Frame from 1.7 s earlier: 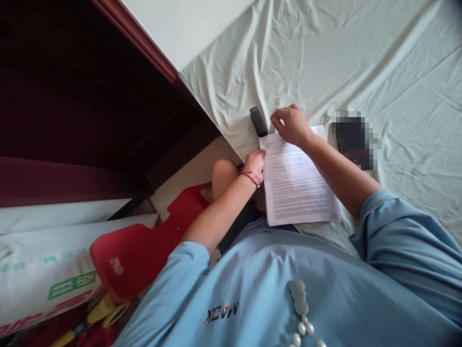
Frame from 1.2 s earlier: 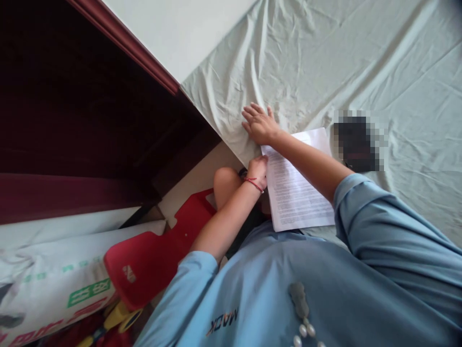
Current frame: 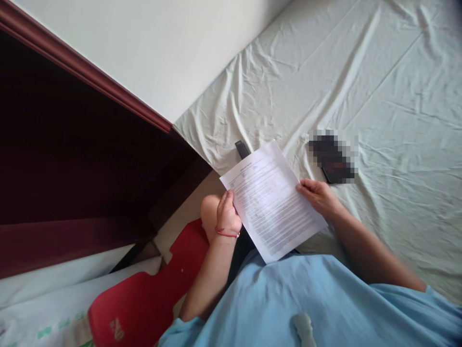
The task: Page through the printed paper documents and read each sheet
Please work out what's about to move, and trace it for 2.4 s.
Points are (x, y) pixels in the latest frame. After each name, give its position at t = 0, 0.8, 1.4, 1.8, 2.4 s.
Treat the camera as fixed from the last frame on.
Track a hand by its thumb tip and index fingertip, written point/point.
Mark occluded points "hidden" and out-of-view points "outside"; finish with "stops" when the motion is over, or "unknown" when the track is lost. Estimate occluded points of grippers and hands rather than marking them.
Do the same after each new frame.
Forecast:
stack of printed paper sheets: (271, 200) (279, 196) (279, 197) (280, 196) (284, 197)
left hand: (233, 187)/(236, 187) (266, 210)/(268, 213) stops
right hand: (293, 188)/(294, 192) (302, 183)/(304, 186) (303, 178)/(308, 181) (304, 180)/(303, 186) (311, 175)/(296, 182)

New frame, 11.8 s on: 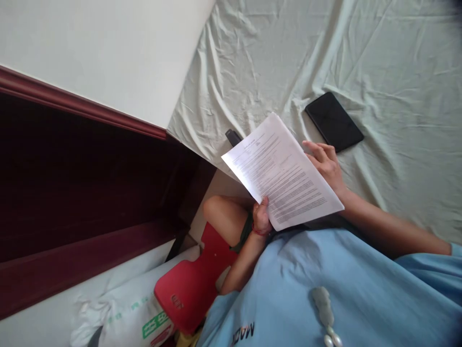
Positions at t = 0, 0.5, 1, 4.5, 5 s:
stack of printed paper sheets: (282, 173) (283, 173) (284, 174) (266, 185) (266, 183)
right hand: (300, 165)/(292, 156) (304, 161)/(299, 145) (301, 162)/(297, 154) (285, 230)/(271, 225) (296, 169)/(293, 143)

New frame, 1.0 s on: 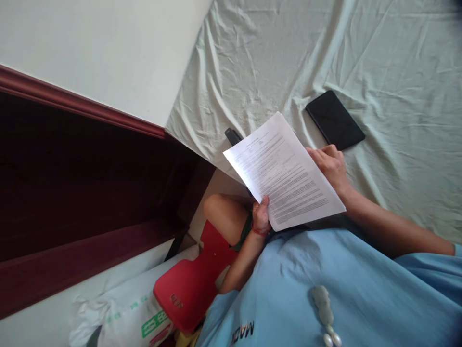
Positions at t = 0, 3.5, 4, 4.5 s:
stack of printed paper sheets: (284, 173) (266, 184) (266, 183) (273, 179)
right hand: (302, 161)/(297, 154) (285, 230)/(271, 225) (296, 169)/(294, 143) (298, 163)/(293, 160)

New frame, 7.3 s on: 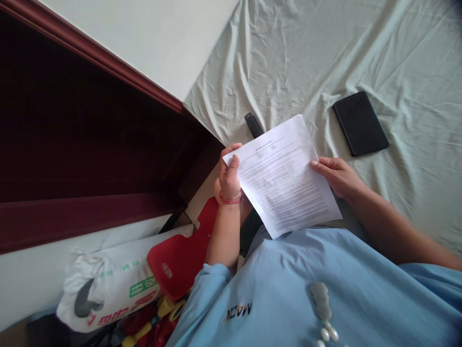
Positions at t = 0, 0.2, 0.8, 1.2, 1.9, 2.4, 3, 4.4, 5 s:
stack of printed paper sheets: (284, 176) (286, 177) (291, 183) (298, 183) (300, 177) (304, 175) (307, 180) (296, 185) (274, 173)
left hand: (235, 154)/(236, 146) (236, 151)/(238, 148) (250, 159)/(245, 169) unknown
right hand: (306, 163)/(302, 169) (307, 161)/(303, 170) (302, 164)/(309, 174) (307, 161)/(313, 167) (310, 153)/(316, 163) (316, 145)/(326, 159) (270, 113)/(265, 105) (260, 100)/(260, 92) (296, 157)/(299, 148)

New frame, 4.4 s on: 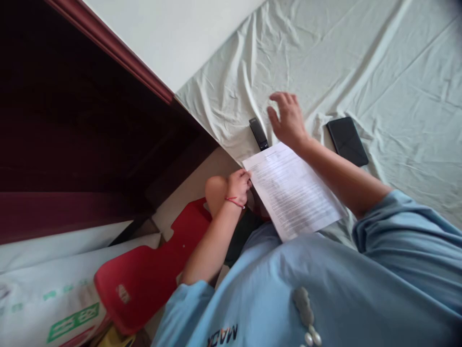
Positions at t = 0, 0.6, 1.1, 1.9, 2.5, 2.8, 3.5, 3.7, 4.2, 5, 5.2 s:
stack of printed paper sheets: (292, 191) (274, 177) (280, 161) (282, 160) (284, 158) (284, 159) (281, 158) (280, 160) (282, 160) stops
left hand: (253, 172)/(250, 176) (232, 173)/(228, 174) (254, 178)/(254, 178) (243, 180)/(241, 178) (238, 180)/(236, 176) (241, 180)/(239, 176) (238, 181)/(232, 176) (237, 181)/(233, 175) (240, 181)/(238, 175) (244, 181)/(243, 175) (242, 181)/(242, 177)
right hand: (268, 107)/(266, 100) (296, 164)/(296, 157) (307, 157)/(306, 165) (312, 154)/(310, 156) (315, 152)/(312, 153) (314, 152)/(312, 154) (314, 151)/(312, 154) (312, 153)/(311, 156) (312, 155)/(309, 159) (309, 156)/(307, 160) (314, 153)/(314, 151)

